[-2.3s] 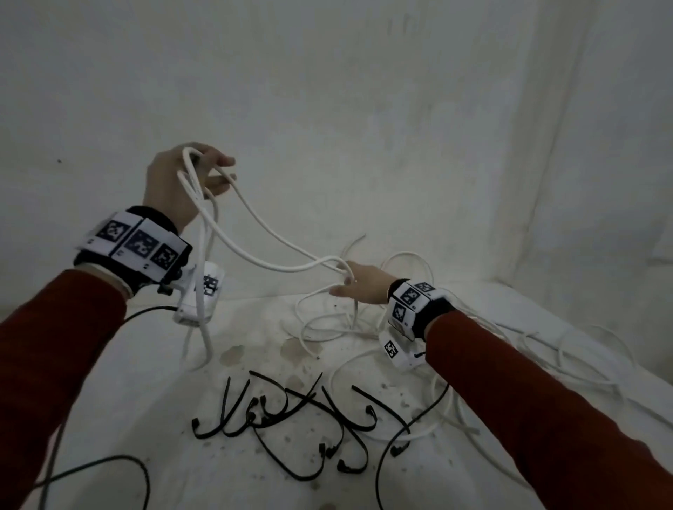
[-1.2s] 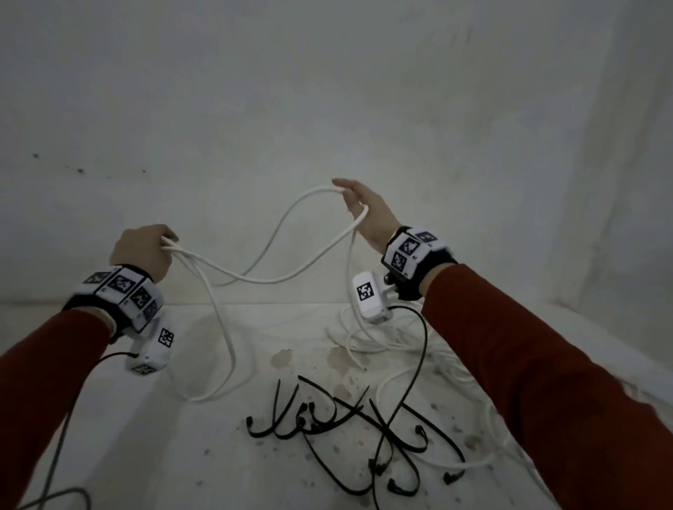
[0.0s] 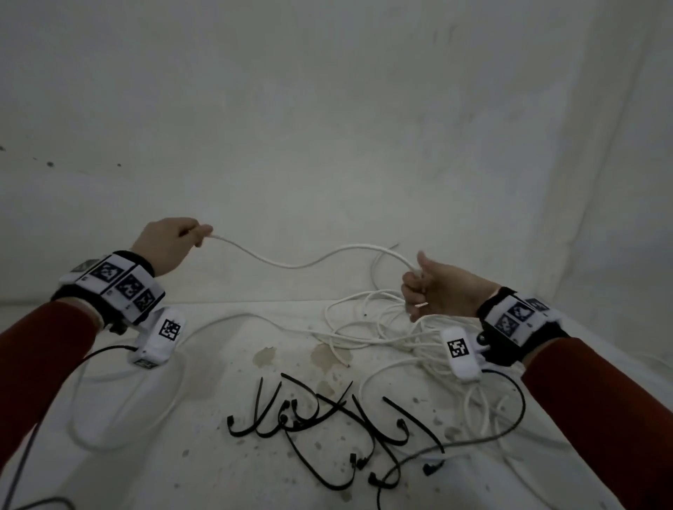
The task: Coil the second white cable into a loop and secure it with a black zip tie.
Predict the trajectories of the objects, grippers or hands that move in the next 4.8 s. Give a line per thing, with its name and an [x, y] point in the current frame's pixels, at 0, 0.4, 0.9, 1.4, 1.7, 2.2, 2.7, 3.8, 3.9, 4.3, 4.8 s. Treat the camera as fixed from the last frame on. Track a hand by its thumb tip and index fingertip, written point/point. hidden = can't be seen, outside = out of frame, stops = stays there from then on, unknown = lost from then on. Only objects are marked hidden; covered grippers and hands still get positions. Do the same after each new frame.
white cable: [305, 264] [352, 226] [368, 291] [324, 306] [317, 292] [314, 262] [388, 167] [310, 247] [311, 245] [300, 257] [365, 211]
left hand: [208, 225]/[194, 250] [242, 235]/[252, 247] [275, 294]/[280, 303] [260, 243]/[274, 252] [262, 220]/[272, 230] [250, 188]/[260, 202] [263, 222]/[284, 214] [292, 214]/[308, 232] [296, 207]/[301, 245] [297, 206]/[292, 239] [290, 219]/[286, 248]
right hand: [409, 251]/[420, 282] [452, 198]/[429, 179] [419, 197]/[419, 193] [347, 289]/[347, 286] [339, 292]/[330, 295] [332, 281]/[338, 305] [441, 171]/[430, 174] [332, 195]/[328, 260] [342, 189]/[337, 250] [316, 202]/[303, 250] [399, 183]/[403, 203]

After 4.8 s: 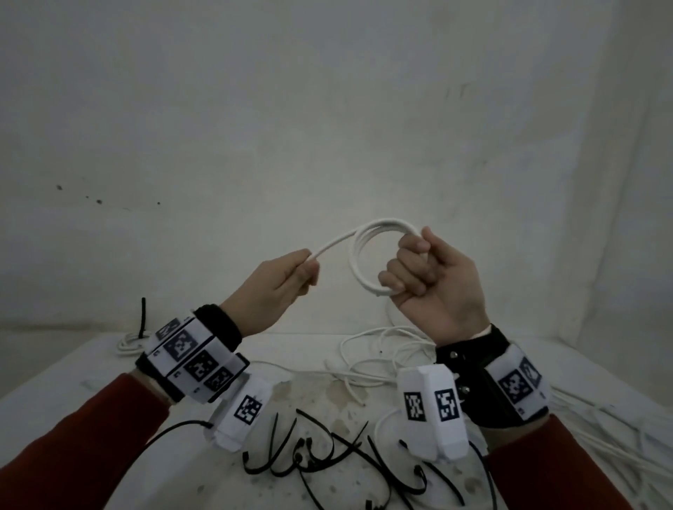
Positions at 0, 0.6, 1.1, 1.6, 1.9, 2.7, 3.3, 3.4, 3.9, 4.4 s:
white cable: [385, 254] [445, 216] [361, 275] [355, 285] [419, 239] [464, 232] [381, 286] [378, 279] [385, 281] [473, 245]
left hand: [315, 260]/[310, 286] [321, 306]/[317, 304] [305, 289]/[301, 289] [327, 241]/[330, 257] [299, 254]/[298, 262] [347, 282]/[338, 288] [363, 274]/[360, 249] [372, 290]/[364, 252] [373, 278]/[357, 252] [344, 220]/[354, 222]
right hand: [417, 229]/[421, 249] [477, 193]/[458, 190] [343, 293]/[352, 305] [383, 243]/[388, 287] [454, 216]/[448, 240] [464, 212]/[452, 219] [406, 233]/[389, 299] [412, 233]/[397, 289] [398, 269]/[395, 289] [503, 219]/[508, 239]

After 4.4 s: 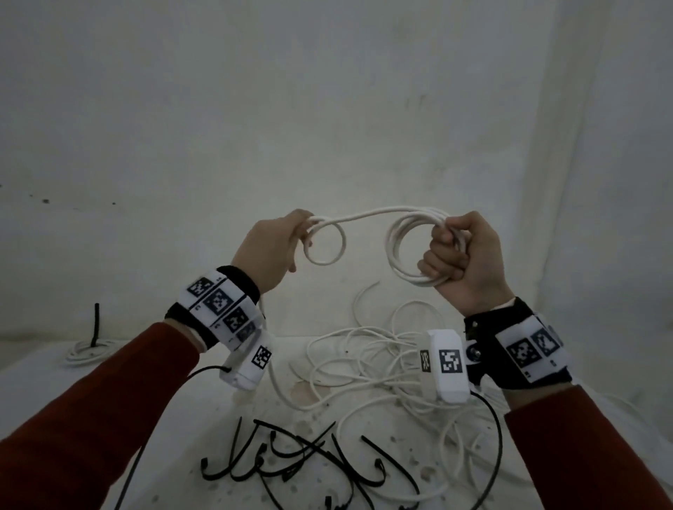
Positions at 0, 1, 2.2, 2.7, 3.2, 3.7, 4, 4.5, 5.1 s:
white cable: [423, 246] [556, 199] [414, 239] [536, 173] [521, 199] [426, 266] [432, 246] [532, 173] [507, 211]
left hand: [304, 222]/[314, 225] [323, 283]/[333, 278] [342, 213]/[351, 220] [346, 253]/[360, 255] [382, 291]/[421, 284] [379, 228]/[403, 226] [410, 208]/[414, 207] [387, 253]/[395, 265] [328, 136]/[339, 148]
right hand: [448, 223]/[452, 241] [591, 180]/[583, 174] [448, 197]/[434, 232] [597, 161]/[569, 162] [504, 185]/[495, 196] [441, 237]/[416, 285] [460, 207]/[447, 256] [599, 134]/[560, 159] [564, 173]/[523, 197]

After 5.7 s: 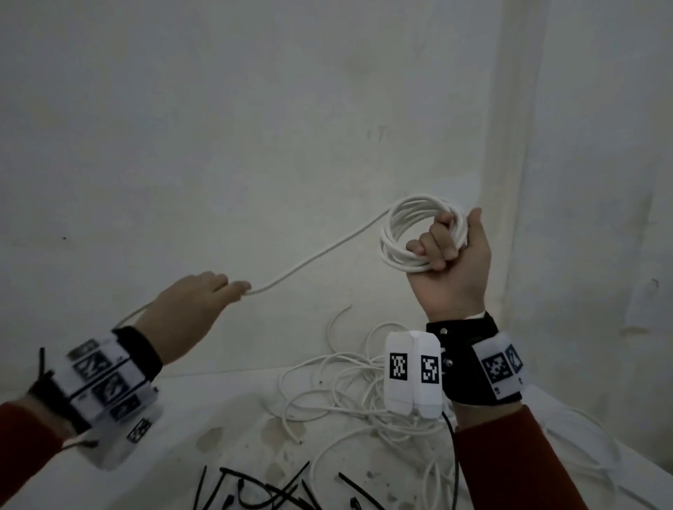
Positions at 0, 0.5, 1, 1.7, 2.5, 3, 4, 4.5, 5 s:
white cable: [422, 233] [349, 279] [257, 352] [344, 299] [268, 351] [237, 409] [189, 459] [149, 455] [182, 435]
left hand: [222, 297]/[240, 289] [248, 358]/[257, 352] [230, 337]/[229, 334] [220, 348]/[230, 329] [235, 369]/[244, 364] [240, 360]/[242, 357] [172, 414]/[168, 447] [126, 412]/[130, 445] [159, 393]/[162, 411]
right hand: [471, 211]/[447, 222] [360, 251]/[349, 262] [263, 320]/[233, 366] [384, 272]/[348, 285] [255, 339]/[250, 347] [273, 330]/[226, 418] [246, 494]/[275, 498] outside outside

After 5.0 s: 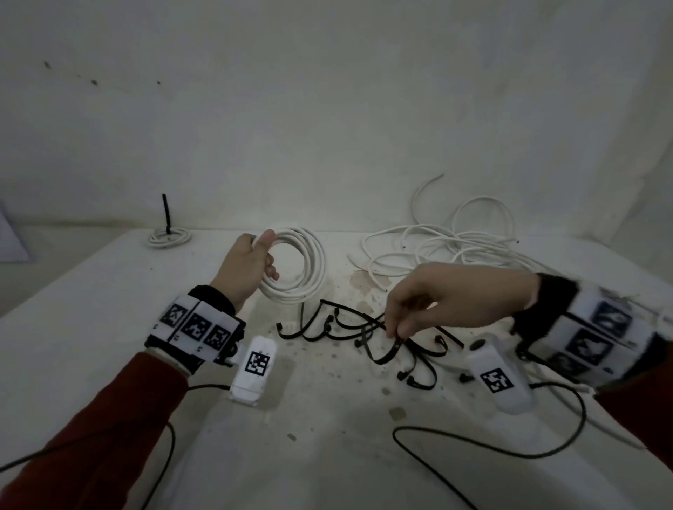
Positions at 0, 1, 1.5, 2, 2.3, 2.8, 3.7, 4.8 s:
white cable: [290, 265] [364, 295] [365, 259] [357, 259] [359, 258] [364, 255] [371, 259] [319, 221]
black zip tie: [379, 361] [374, 246] [378, 182] [355, 181] [355, 179] [358, 174] [366, 179] [341, 174]
left hand: [268, 227]/[272, 244] [384, 262]/[353, 274] [372, 210]/[356, 239] [348, 190]/[341, 228] [349, 189]/[345, 227] [362, 188]/[352, 226] [362, 202]/[360, 232] [331, 189]/[331, 201]
right hand: [396, 332]/[388, 334] [378, 232]/[367, 230] [375, 193]/[372, 187] [367, 204]/[367, 194] [370, 203]/[369, 194] [372, 201]/[372, 189] [374, 196]/[412, 161] [335, 205]/[342, 239]

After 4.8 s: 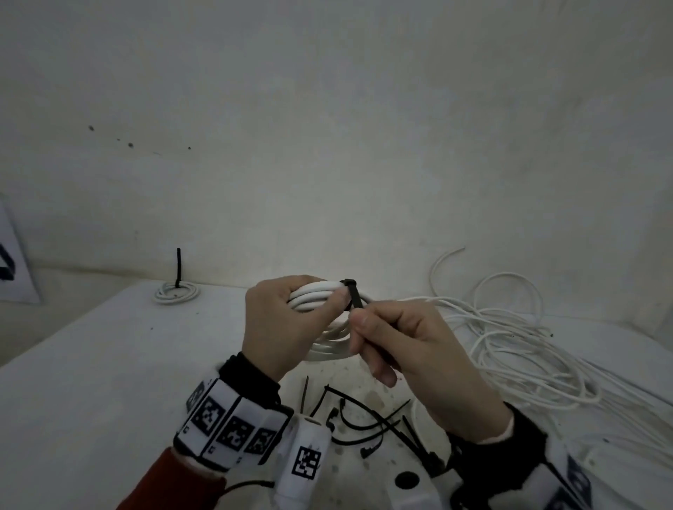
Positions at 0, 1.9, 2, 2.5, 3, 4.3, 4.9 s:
white cable: [328, 319] [222, 295] [222, 295] [220, 287] [232, 277] [243, 261] [243, 272]
black zip tie: [356, 300] [229, 275] [229, 276] [227, 263] [241, 251] [250, 233] [256, 248]
left hand: [344, 286]/[344, 294] [218, 291]/[199, 302] [219, 293]/[197, 303] [209, 301]/[194, 291] [214, 287]/[208, 275] [221, 267]/[217, 256] [223, 266]/[235, 269]
right hand: [347, 311]/[354, 352] [237, 287]/[244, 285] [234, 287]/[241, 290] [239, 282]/[240, 282] [237, 282]/[242, 286] [256, 264]/[250, 268] [242, 275]/[242, 273]

